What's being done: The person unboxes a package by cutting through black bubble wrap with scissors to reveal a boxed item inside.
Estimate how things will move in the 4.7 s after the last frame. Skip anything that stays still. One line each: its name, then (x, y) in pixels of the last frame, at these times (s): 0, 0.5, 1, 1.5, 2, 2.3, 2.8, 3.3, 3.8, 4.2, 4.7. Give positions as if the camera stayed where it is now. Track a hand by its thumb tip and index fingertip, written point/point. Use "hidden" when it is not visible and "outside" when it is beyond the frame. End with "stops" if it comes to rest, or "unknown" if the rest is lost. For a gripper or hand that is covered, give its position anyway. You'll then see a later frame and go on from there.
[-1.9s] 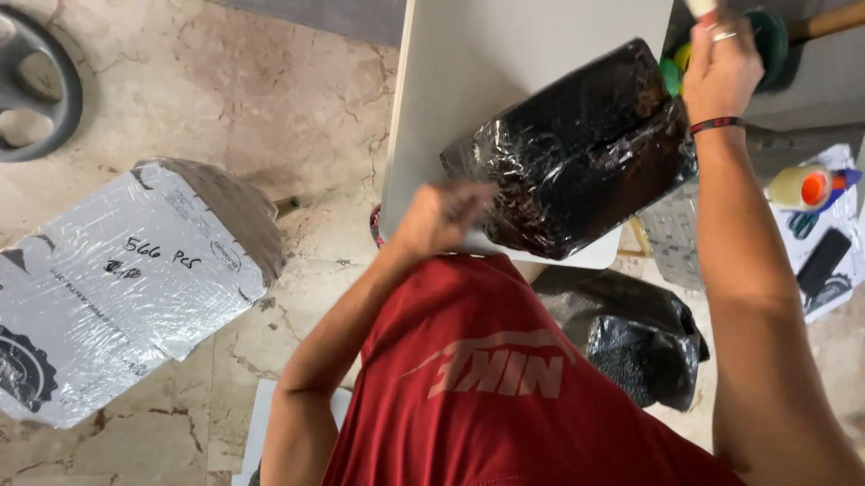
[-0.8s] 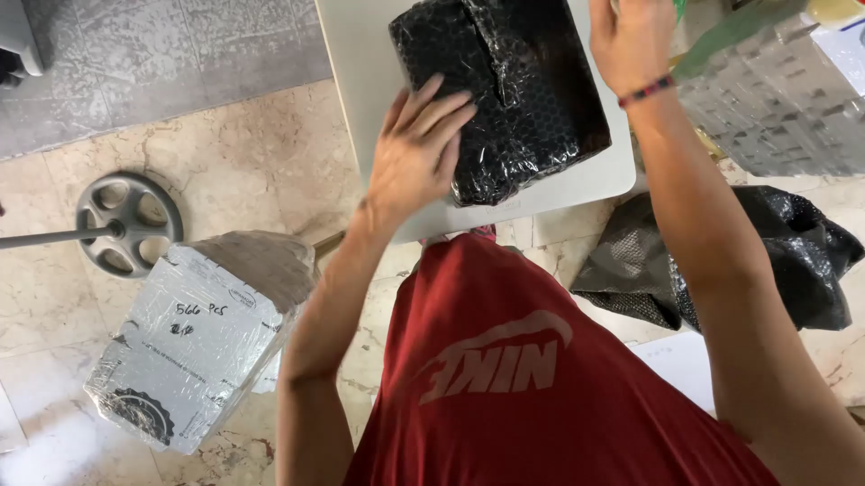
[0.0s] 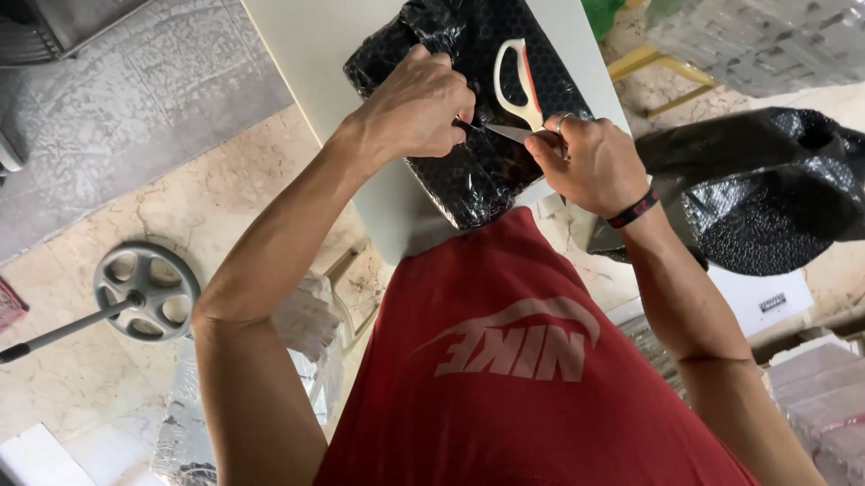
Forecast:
black bubble wrap packaging: (473, 108) (468, 111) (474, 106) (477, 110) (481, 112) (494, 107) (497, 107) (505, 110) (503, 110) (496, 109) (504, 108)
white and orange scissors: (527, 115) (522, 119) (506, 118) (542, 122) (510, 120) (492, 105) (513, 123) (522, 131) (548, 145) (529, 159) (526, 155)
left hand: (459, 140)/(465, 124) (467, 140)/(462, 126) (441, 127)/(432, 128) (486, 158)/(469, 136) (480, 154)/(469, 146) (485, 161)/(472, 158) (502, 175)/(472, 162) (499, 179)/(491, 171) (516, 212)/(494, 183) (497, 201)/(489, 186) (504, 210)/(494, 195)
right hand: (532, 138)/(559, 159) (524, 142)/(544, 146) (513, 142)/(526, 130) (540, 147)/(559, 164) (521, 146)/(535, 138) (511, 140)/(523, 141) (523, 154)/(535, 144) (528, 161)/(529, 153) (556, 182)/(562, 173) (545, 200)/(546, 188) (536, 194)/(543, 189)

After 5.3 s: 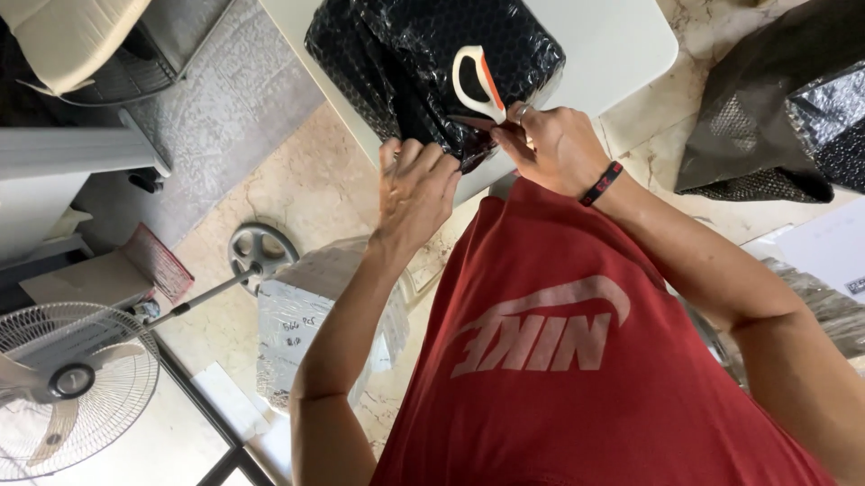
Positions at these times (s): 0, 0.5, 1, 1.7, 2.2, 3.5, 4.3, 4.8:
black bubble wrap packaging: (432, 62) (438, 75) (441, 78) (384, 59) (416, 52) (408, 89) (402, 76) (401, 70)
white and orange scissors: (489, 103) (521, 119) (515, 151) (632, 80) outside hidden (470, 147) (498, 175)
left hand: (459, 174)/(454, 173) (456, 172)/(457, 177) (452, 186)/(469, 184) (434, 181)/(434, 147) (327, 19)/outside (444, 217)/(433, 198) (391, 121)/(391, 107) (382, 109)/(382, 109)
right hand: (500, 136)/(515, 135) (525, 146)/(540, 146) (526, 151)/(530, 146) (617, 101)/(616, 125) outside outside (448, 119)/(421, 106) (488, 141)/(491, 143)

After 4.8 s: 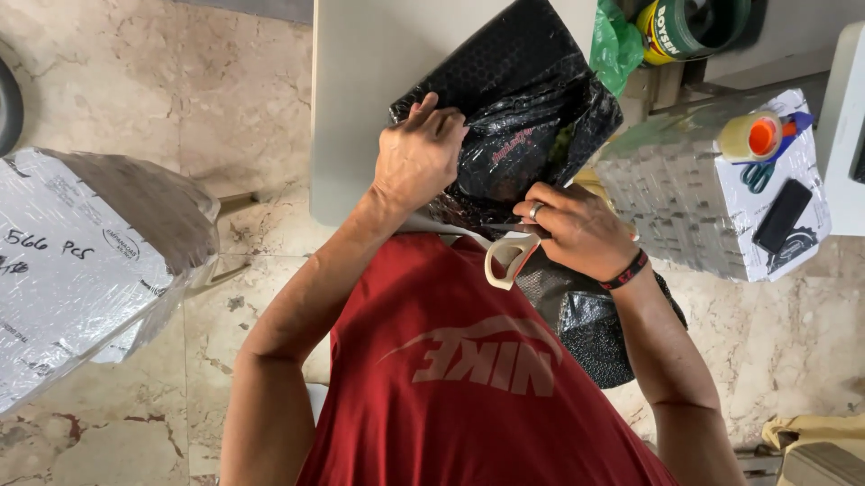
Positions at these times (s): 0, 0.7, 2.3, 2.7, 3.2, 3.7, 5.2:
black bubble wrap packaging: (507, 115) (505, 107) (543, 148) (533, 144) (528, 153) (534, 154) (560, 147)
white and orange scissors: (516, 250) (575, 162) hidden (575, 268) (528, 236) (509, 258) (575, 258)
left hand: (466, 126)/(460, 124) (486, 166)/(500, 125) (540, 224)/(563, 202) (536, 226)/(552, 211) (542, 215)/(546, 207) (542, 217)/(545, 211) (532, 254)/(561, 219)
right hand: (527, 221)/(529, 224) (577, 162)/(591, 138) (651, 162)/(639, 167) (559, 275)/(558, 294) (523, 238)/(532, 236) (504, 261)/(504, 265) (555, 244)/(553, 258)

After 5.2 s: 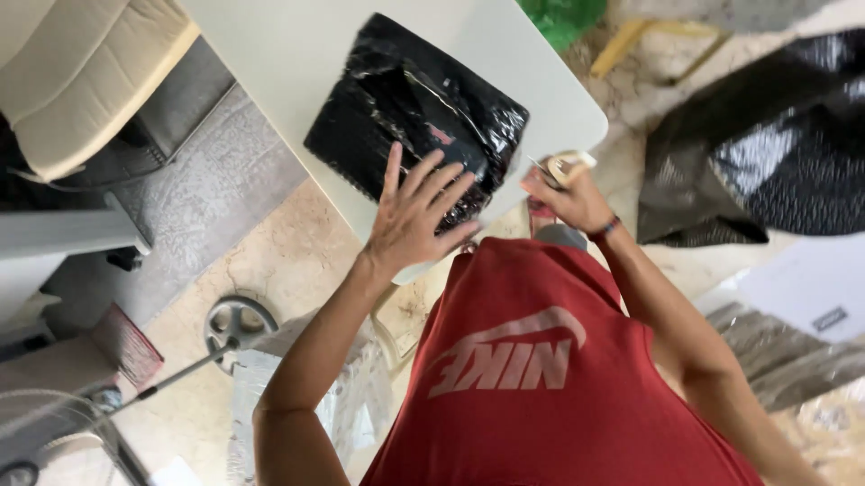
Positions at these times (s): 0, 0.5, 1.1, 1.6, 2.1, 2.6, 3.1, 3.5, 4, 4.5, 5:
black bubble wrap packaging: (416, 124) (405, 136) (405, 135) (367, 142) (380, 134) (392, 129) (399, 127) (403, 128) (397, 138) (398, 147) (394, 153)
white and orange scissors: (561, 170) (540, 27) outside (591, 136) (539, 116) (516, 126) (518, 145) (511, 145) (513, 142) (523, 76) (505, 67)
left hand: (482, 215)/(472, 171) (397, 175)/(325, 180) (355, 197)/(323, 176) (383, 126)/(358, 123) (486, 159)/(465, 159) (495, 162)/(492, 154) (495, 164)/(504, 165) (499, 167)/(509, 170) (508, 197)/(508, 201) (509, 207)/(504, 204) (429, 213)/(395, 227)
right hand: (526, 176)/(541, 187) (493, 50)/(499, 60) (429, 22)/(441, 22) (533, 157)/(547, 161) (533, 112)/(542, 124) (514, 112)/(531, 114) (528, 125)/(538, 123) (517, 125)/(528, 124) (521, 128)/(526, 126) (520, 86)/(526, 89) (475, 53)/(472, 25)

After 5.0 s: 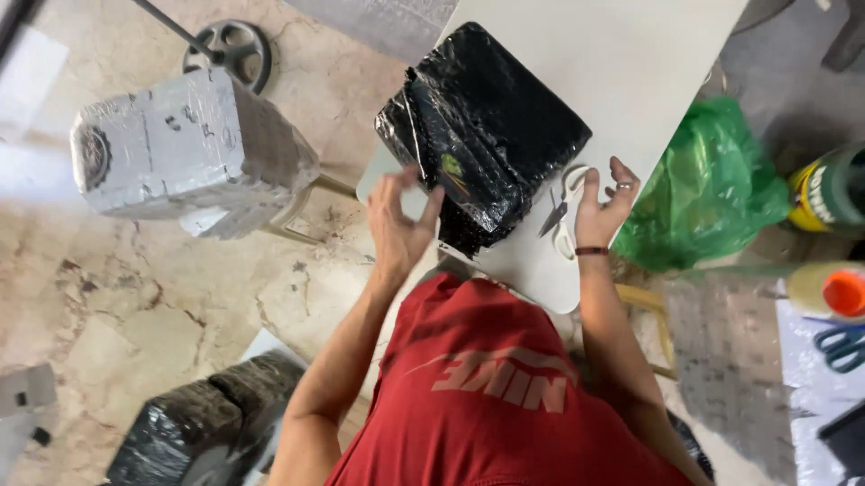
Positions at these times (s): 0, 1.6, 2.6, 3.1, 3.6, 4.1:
black bubble wrap packaging: (482, 135) (473, 92) (523, 67) (518, 66) (522, 64) (534, 65)
dark printed box in clear film: hidden (450, 149) (481, 130) (474, 132) (483, 134) (481, 130)
left hand: (444, 187)/(420, 163) (381, 151)/(387, 154) (482, 28)/(485, 31) (456, 61)/(494, 22) (479, 10)/(487, 22) (474, 37)/(493, 19)
right hand: (587, 172)/(609, 159) (520, 165)/(528, 150) (602, 117)/(599, 108) (555, 143)/(584, 103) (576, 148)/(585, 131) (569, 150)/(590, 132)

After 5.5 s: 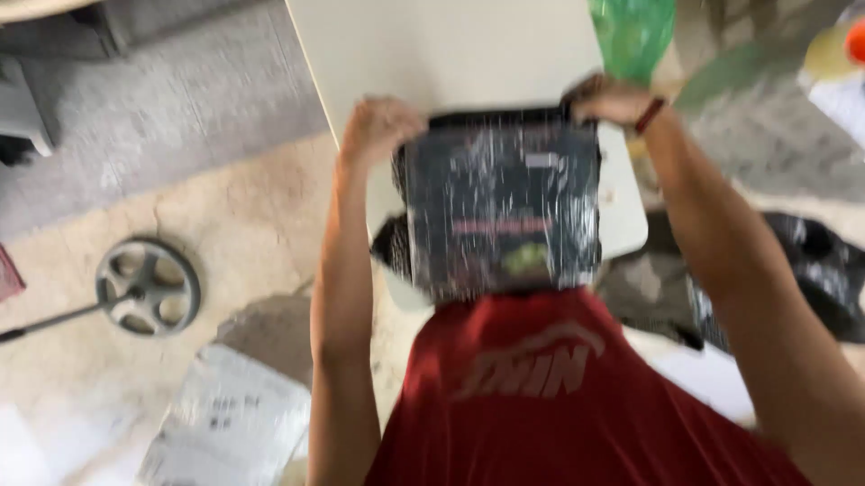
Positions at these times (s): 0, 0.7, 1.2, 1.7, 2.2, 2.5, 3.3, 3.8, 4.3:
black bubble wrap packaging: (480, 124) (407, 240) (447, 263) (424, 217) (431, 210) (494, 281) (557, 264) stops
dark printed box in clear film: (503, 205) (508, 197) (513, 183) (511, 180) (529, 174) (517, 188) stops
left hand: (425, 116)/(421, 118) (412, 105)/(415, 109) (413, 266)/(416, 238) (468, 275)/(427, 243) (481, 276)/(451, 251) (477, 283)/(443, 257) (512, 330)/(478, 311) (609, 355)/(600, 325) (544, 358)/(550, 338)
right hand: (576, 112)/(562, 105) (572, 106)/(566, 98) (614, 93)/(599, 92) (585, 149)/(609, 116) (605, 129)/(616, 115) (582, 141)/(603, 137) (633, 290)/(642, 284) (631, 249)/(634, 240) (578, 170)/(578, 163)

